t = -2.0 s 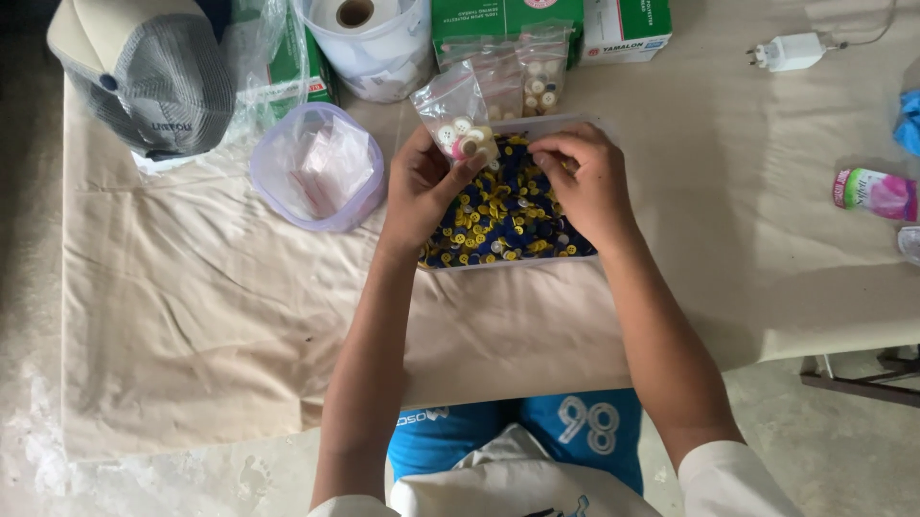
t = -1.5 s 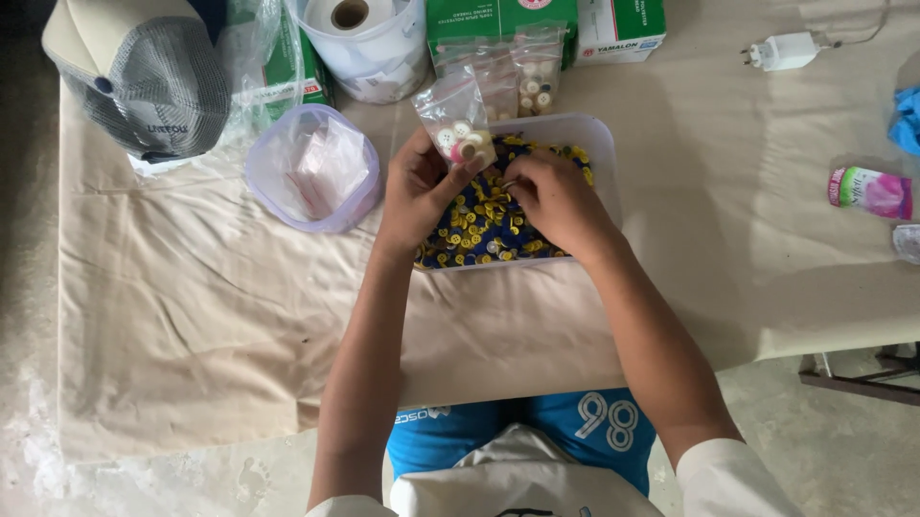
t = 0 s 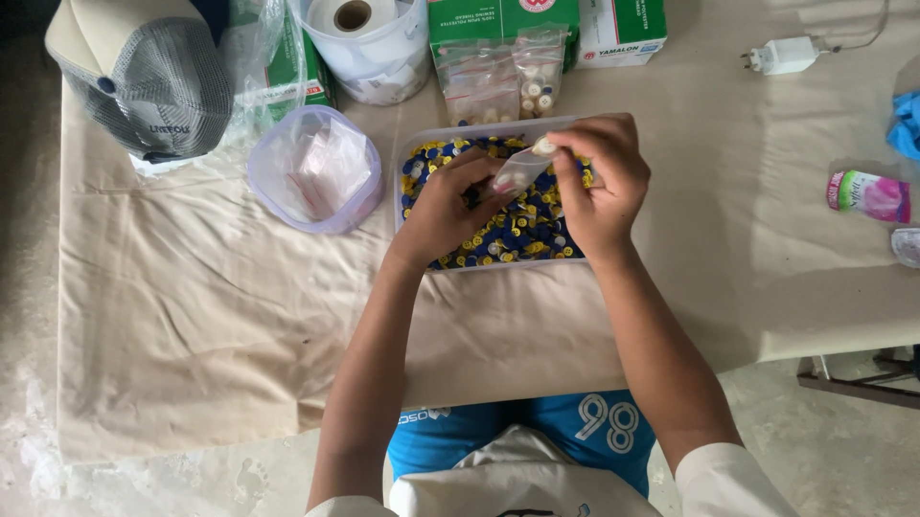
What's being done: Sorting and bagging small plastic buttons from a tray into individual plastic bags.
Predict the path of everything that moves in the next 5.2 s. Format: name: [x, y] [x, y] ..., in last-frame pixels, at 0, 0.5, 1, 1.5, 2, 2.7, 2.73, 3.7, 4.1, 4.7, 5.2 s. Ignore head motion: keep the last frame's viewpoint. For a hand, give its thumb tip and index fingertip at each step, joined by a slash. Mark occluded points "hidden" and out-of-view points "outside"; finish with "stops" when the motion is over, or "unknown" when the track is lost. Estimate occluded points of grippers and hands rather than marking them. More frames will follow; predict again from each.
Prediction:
small zip bag of white and pink buttons: [519, 169] [521, 168] [428, 112] [420, 121] [427, 124] [474, 143] stops
left hand: [508, 195]/[519, 173] [508, 198]/[516, 174] [443, 141]/[441, 136] [432, 131]/[431, 127] [440, 137]/[436, 130] [484, 156]/[478, 146] [483, 155]/[476, 146] [483, 160]/[473, 144] [478, 156]/[472, 149] stops
right hand: [556, 140]/[546, 135] [555, 143]/[540, 130] [521, 172]/[523, 142] [516, 178]/[497, 171] [561, 164]/[523, 165] [515, 186]/[488, 174] [515, 188]/[488, 178] [546, 148]/[530, 135] [520, 183]/[506, 171] [510, 202]/[498, 180] [503, 197]/[498, 178]

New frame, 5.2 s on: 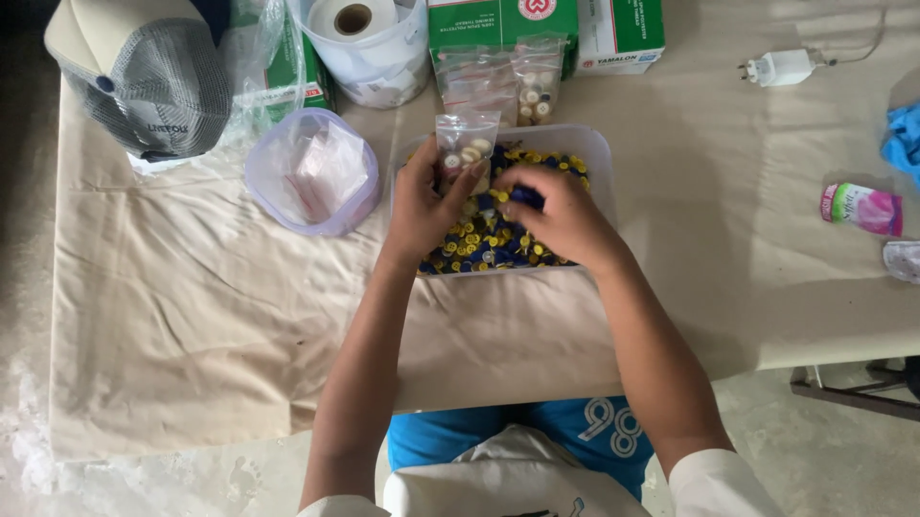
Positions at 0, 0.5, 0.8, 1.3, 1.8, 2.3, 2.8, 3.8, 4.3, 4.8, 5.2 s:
small zip bag of white and pink buttons: [466, 148] [465, 148] [462, 148] [465, 148] [464, 142] [462, 145] [465, 145] [489, 169] [489, 170] [474, 164] [451, 153]
pinch of cream and pink buttons: hidden hidden hidden hidden hidden hidden hidden [504, 137] [492, 159] hidden hidden
left hand: [480, 163]/[465, 163] [483, 160]/[467, 166] [481, 165]/[464, 169] [478, 162]/[460, 170] [478, 163]/[458, 167] [476, 164]/[457, 171] [473, 163]/[454, 172] [499, 190]/[480, 189] [505, 185]/[485, 187] [454, 151]/[469, 163] [428, 139]/[445, 161]
right hand: [499, 204]/[494, 185] [533, 173]/[516, 160] [518, 190]/[514, 190] [508, 202]/[490, 201] [518, 195]/[502, 193] [516, 194]/[508, 193] [515, 202]/[501, 203] [509, 136]/[510, 131] [510, 138]/[502, 139] [516, 151]/[508, 155] [500, 199]/[501, 196]

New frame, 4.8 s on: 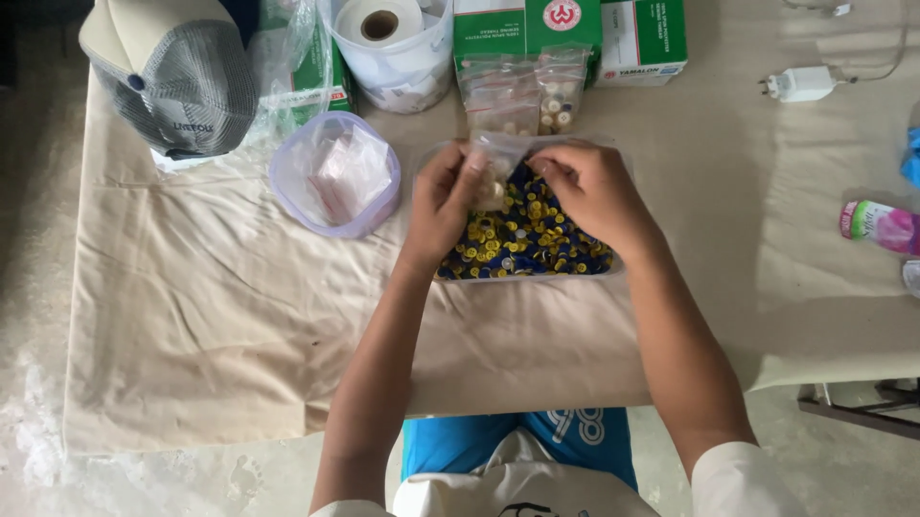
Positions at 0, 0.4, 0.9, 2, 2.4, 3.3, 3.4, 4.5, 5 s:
small zip bag of white and pink buttons: [496, 169] [474, 159] [473, 154] [510, 184] [511, 183] [491, 166] [490, 170] [496, 185] [501, 179]
left hand: [478, 156]/[491, 169] [452, 144]/[468, 166] [488, 160]/[483, 145] [516, 191]/[530, 165] [517, 191]/[529, 165] [479, 148]/[498, 158] [495, 156]/[498, 159] [522, 192]/[498, 180] [478, 155]/[492, 149]
right hand: [539, 157]/[530, 162] [519, 205]/[520, 202] [517, 189]/[523, 197] [536, 169]/[517, 162] [541, 165]/[519, 155] [539, 178]/[523, 176] [535, 174]/[521, 175] [521, 186]/[512, 175] [504, 212]/[510, 206]

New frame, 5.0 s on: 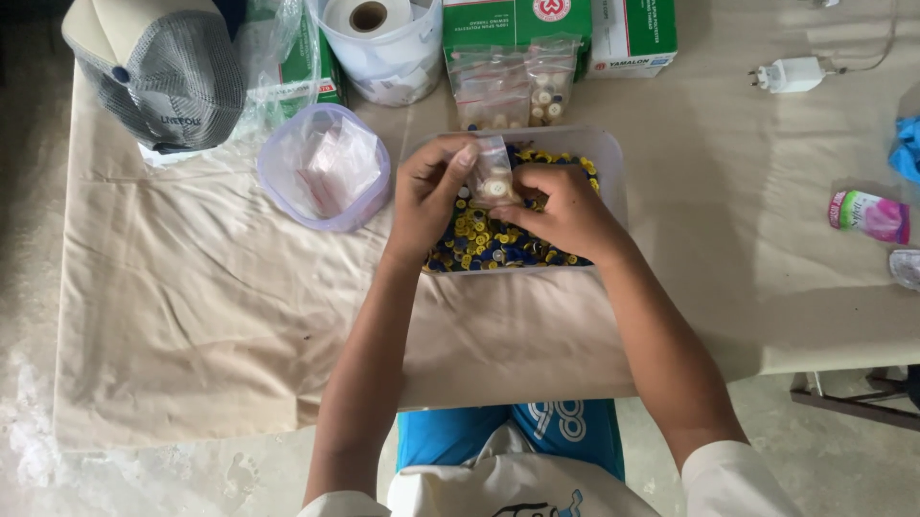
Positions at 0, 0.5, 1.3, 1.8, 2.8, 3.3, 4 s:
small zip bag of white and pink buttons: [492, 172] [507, 141] [500, 158] [517, 180] [503, 177] [501, 166] [525, 167]
left hand: [468, 148]/[482, 142] [504, 178]/[502, 158] [499, 172]/[485, 168] [507, 186]/[502, 174] [506, 179]/[505, 166] [493, 161]/[501, 151] [514, 186]/[509, 168]
right hand: [495, 205]/[501, 200] [500, 184]/[509, 180] [512, 172]/[511, 154] [525, 167]/[524, 162] [517, 168]/[512, 162] [552, 146]/[541, 132] [512, 178]/[520, 160]

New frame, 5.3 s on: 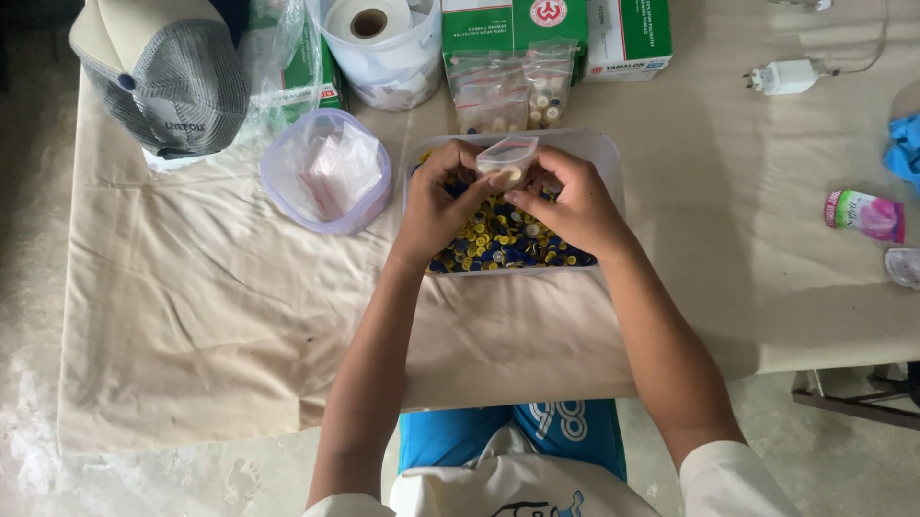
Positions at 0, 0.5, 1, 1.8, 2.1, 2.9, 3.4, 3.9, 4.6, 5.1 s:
small zip bag of white and pink buttons: [507, 161] [514, 140] [509, 136] [510, 161] [514, 155] [513, 163] [511, 165] [515, 170] [508, 177] [511, 177]
left hand: [502, 175]/[490, 175] [510, 186]/[506, 169] [501, 179]/[499, 167] [512, 193]/[499, 170] [500, 177]/[500, 163] [510, 194]/[502, 178] [512, 196]/[503, 182] [502, 181]/[509, 176] [491, 171]/[496, 190] [490, 173]/[503, 184]
right hand: [505, 191]/[506, 177] [517, 174]/[527, 163] [517, 172]/[514, 162] [514, 173]/[514, 169] [514, 166]/[520, 175] [514, 174]/[519, 174] [512, 179]/[510, 172] [513, 178]/[512, 164] [513, 182]/[514, 173] [510, 183]/[512, 180]

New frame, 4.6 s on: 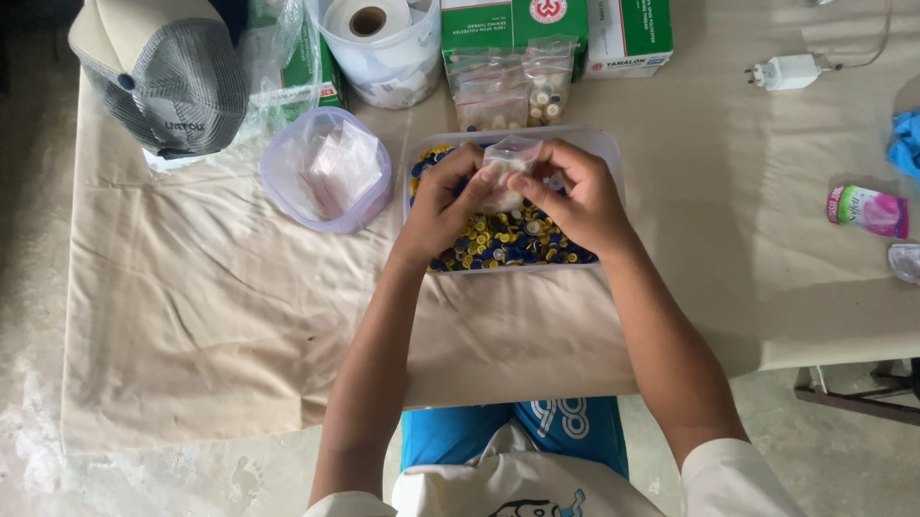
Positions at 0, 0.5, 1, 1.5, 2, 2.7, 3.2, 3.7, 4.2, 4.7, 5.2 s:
small zip bag of white and pink buttons: [507, 174] [511, 174] [490, 147] [496, 139] [504, 156] [593, 81] [540, 95] stops
left hand: [491, 168]/[496, 187] [490, 170]/[503, 181] [497, 171]/[491, 156] [510, 181]/[501, 164] [514, 197]/[502, 165] [528, 224]/[523, 203] [528, 220]/[521, 206] [524, 199]/[523, 196] [394, 125]/[369, 120] [357, 131]/[351, 138] [343, 141]/[324, 139]
right hand: [513, 179]/[514, 170] [510, 180]/[512, 177] [501, 192]/[505, 179] [508, 186]/[508, 152] [513, 184]/[511, 156] [593, 90]/[596, 66] [549, 113]/[556, 105] [563, 92]/[567, 91] [528, 178]/[523, 166] [526, 183]/[522, 172] [525, 187]/[519, 173]

